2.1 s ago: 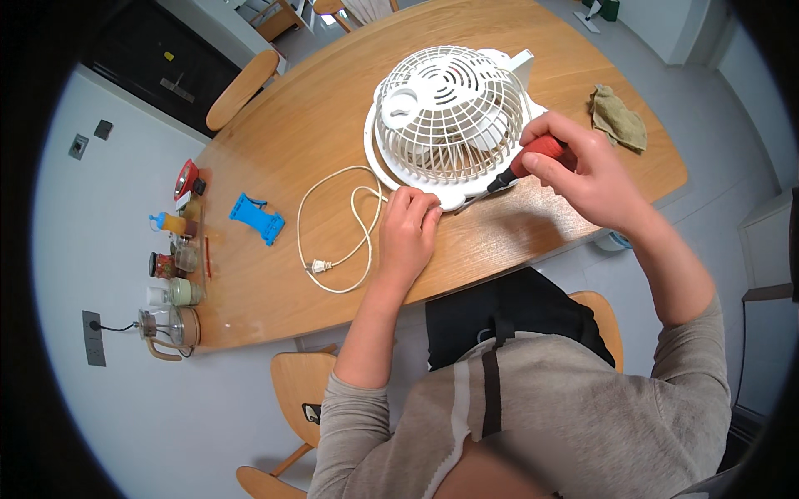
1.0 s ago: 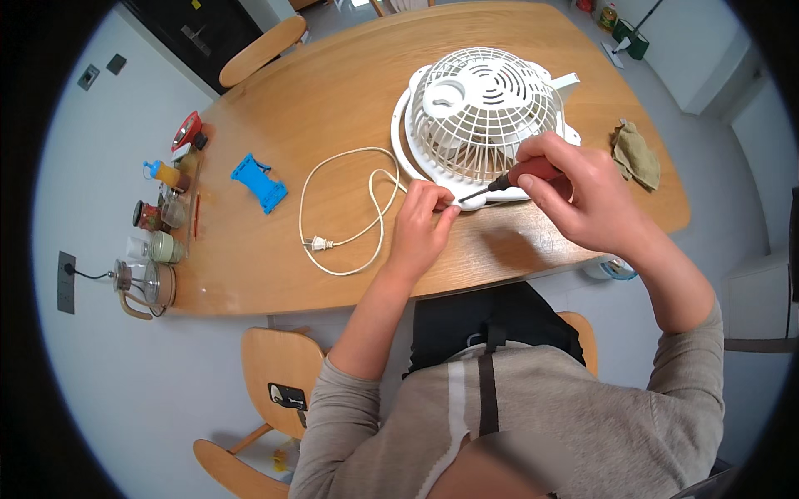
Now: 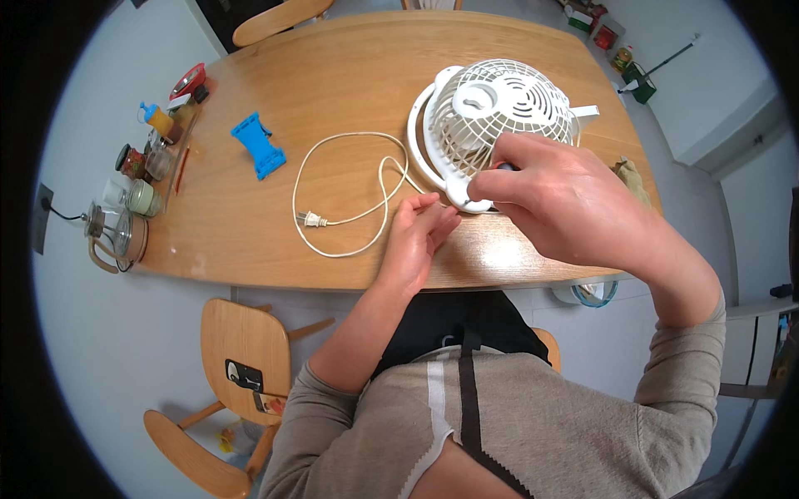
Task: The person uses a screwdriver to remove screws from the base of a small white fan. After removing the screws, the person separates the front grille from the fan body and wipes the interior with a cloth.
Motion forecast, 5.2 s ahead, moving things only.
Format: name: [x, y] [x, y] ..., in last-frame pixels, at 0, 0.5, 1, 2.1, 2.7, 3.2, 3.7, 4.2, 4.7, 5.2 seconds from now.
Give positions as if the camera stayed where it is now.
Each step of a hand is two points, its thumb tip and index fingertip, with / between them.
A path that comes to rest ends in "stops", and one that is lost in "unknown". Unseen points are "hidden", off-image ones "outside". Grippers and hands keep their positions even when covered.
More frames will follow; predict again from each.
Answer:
red and black screwdriver: [502, 171] [491, 189] [492, 187] [495, 187] [498, 186] [495, 185] [496, 187] [495, 185] [481, 188] [482, 196]
left hand: [436, 203]/[438, 198] [443, 203]/[440, 197] [443, 205]/[441, 197] [442, 206]/[441, 198] [445, 190]/[443, 183] [443, 192]/[442, 187] [444, 193]/[443, 187] [446, 192]/[446, 187] [447, 192]/[447, 187] [456, 197]/[457, 188]
right hand: [502, 204]/[496, 192] [506, 191]/[492, 179] [506, 183]/[502, 173] [514, 182]/[511, 176] [518, 182]/[514, 175] [520, 178]/[514, 174] [520, 185]/[516, 176] [524, 181]/[518, 172] [494, 190]/[502, 171] [506, 197]/[495, 183]

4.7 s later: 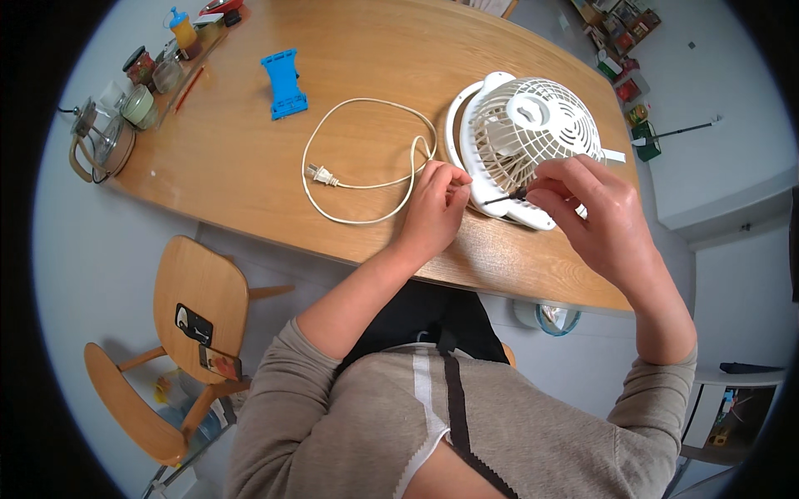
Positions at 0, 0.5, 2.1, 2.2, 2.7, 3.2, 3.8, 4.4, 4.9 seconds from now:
right hand: [535, 199]/[548, 185] [544, 209]/[541, 193] [518, 194]/[521, 162] [519, 192]/[522, 161] [518, 196]/[519, 166] [517, 191]/[520, 164] [517, 194]/[521, 167] [516, 201]/[518, 169] [523, 203]/[525, 177]

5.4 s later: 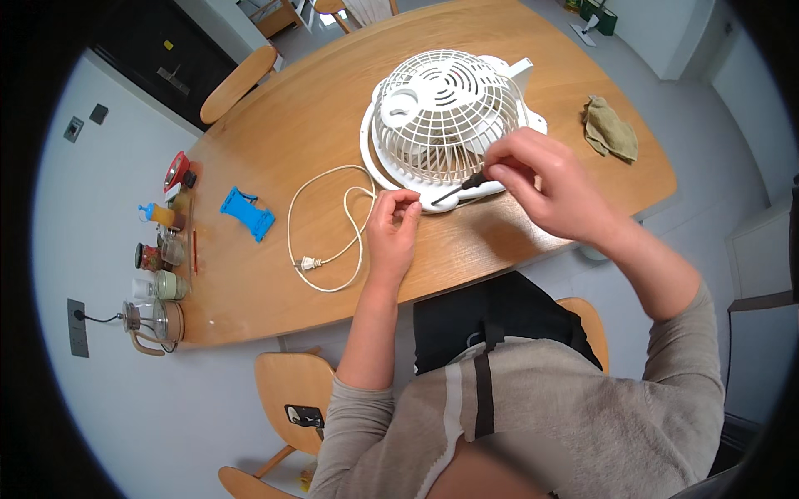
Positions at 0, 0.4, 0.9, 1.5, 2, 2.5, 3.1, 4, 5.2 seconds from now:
small white fan: [446, 127] [446, 127] [446, 127] [441, 117] [439, 113] [436, 112] [437, 111] [435, 115] [425, 120]
red and black screwdriver: [477, 180] [503, 189] [528, 206] [535, 227] [543, 222] [553, 169] [560, 106] [588, 161] [485, 164]
left hand: [416, 204]/[414, 198] [422, 206]/[418, 201] [428, 210]/[413, 203] [438, 189]/[408, 181] [423, 186]/[398, 168] [427, 186]/[413, 167] [468, 165]/[464, 149] [461, 173]/[449, 160] [385, 192]/[359, 191]
right hand: [497, 170]/[495, 166] [530, 180]/[525, 180] [566, 192]/[560, 192] [560, 180]/[556, 186] [487, 169]/[481, 161] [478, 157]/[460, 143] [467, 153]/[462, 141] [459, 133]/[455, 130] [390, 174]/[397, 168]

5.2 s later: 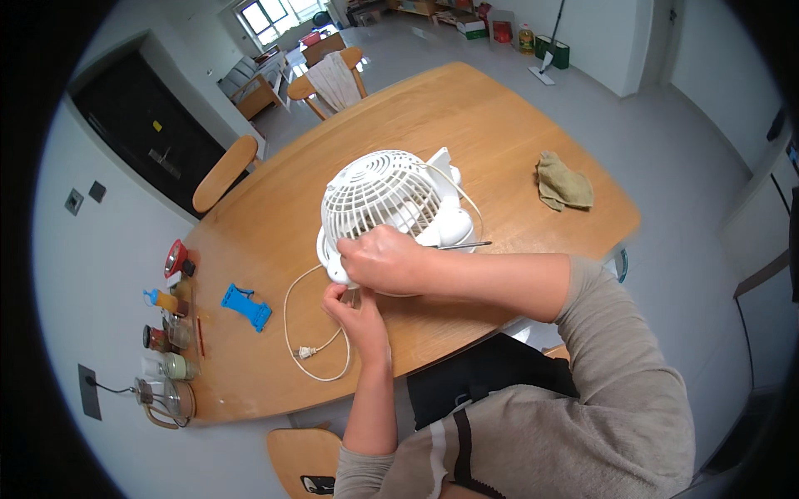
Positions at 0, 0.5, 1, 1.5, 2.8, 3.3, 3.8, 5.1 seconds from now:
small white fan: [388, 216] [379, 220] [365, 220] [376, 229] [419, 236] [414, 240] [409, 215] [424, 236]
red and black screwdriver: [447, 247] [483, 218] [522, 186] [471, 154] [487, 226] [545, 209] [542, 212] [553, 279]
left hand: [364, 283]/[341, 284] [333, 281]/[327, 279] [301, 241]/[299, 238] [308, 228]/[309, 221] [343, 225]/[347, 212] [347, 221]/[351, 211] [304, 234]/[311, 219] [395, 333]/[373, 307]
right hand: [364, 269]/[369, 263] [391, 215]/[390, 199] [497, 117]/[495, 121] [454, 106]/[449, 107] [500, 174]/[497, 174] [572, 143]/[564, 144] [532, 143]/[527, 144] [507, 241]/[511, 234]

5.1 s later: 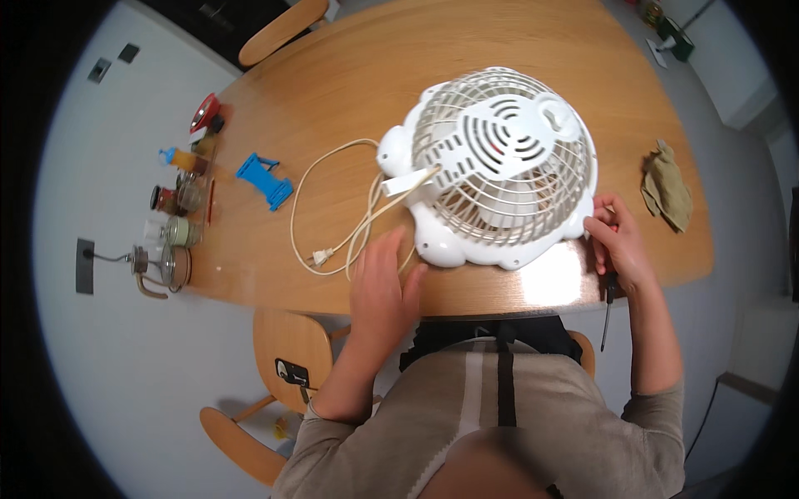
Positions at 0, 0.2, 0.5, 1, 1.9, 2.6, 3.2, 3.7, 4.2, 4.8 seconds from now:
small white fan: [497, 166] [497, 165] [500, 164] [504, 156] [509, 151] [495, 143] [495, 145] [500, 151] [500, 154] [493, 150]
red and black screwdriver: [611, 286] [613, 282] [614, 283] [610, 285] [614, 286] [600, 281] [599, 280] [601, 280] [620, 298] [425, 227]
left hand: [424, 270]/[410, 234] [450, 273]/[415, 225] [461, 266]/[424, 220] [448, 252]/[420, 207] [466, 257]/[419, 204] [447, 250]/[400, 199] [447, 252]/[397, 199] [452, 252]/[406, 202] [461, 250]/[414, 202] [470, 248]/[419, 200]
right hand: [586, 219]/[592, 211] [589, 217]/[595, 209] [591, 218]/[597, 210] [587, 221]/[596, 213] [591, 226]/[598, 209] [574, 222]/[583, 213] [573, 223]/[581, 214] [579, 223]/[590, 217] [701, 253]/[677, 269] [542, 234]/[505, 213]

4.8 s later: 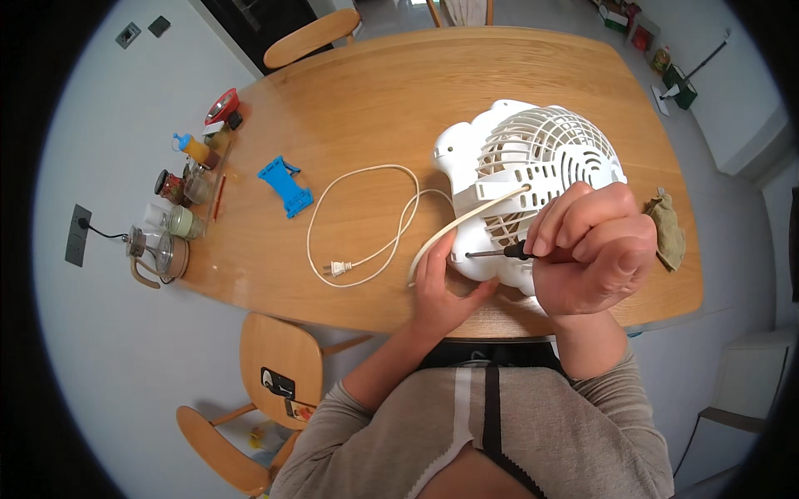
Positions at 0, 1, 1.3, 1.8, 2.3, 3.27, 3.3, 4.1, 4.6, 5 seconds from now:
small white fan: [537, 191] [523, 205] [520, 206] [512, 210] [510, 209] stops
red and black screwdriver: [521, 251] [476, 235] [478, 232] [454, 256] [482, 231] [484, 232] [484, 232] [483, 235] [460, 244] [486, 234]
left hand: [494, 277]/[455, 227] [496, 266]/[463, 224] [500, 267]/[465, 223] [471, 245]/[475, 239] [470, 244]/[471, 238] [479, 251]/[476, 235] [478, 251]/[476, 235] [474, 251]/[472, 239] [474, 252]/[465, 234] [476, 250]/[475, 242]
right hand: [619, 261]/[579, 245] [489, 224]/[508, 209] [497, 230]/[515, 210] [477, 261]/[499, 238] [483, 229]/[492, 209] [468, 229]/[481, 206] [471, 232]/[479, 210] [461, 242]/[485, 227] [485, 251]/[449, 245] [471, 241]/[494, 205]

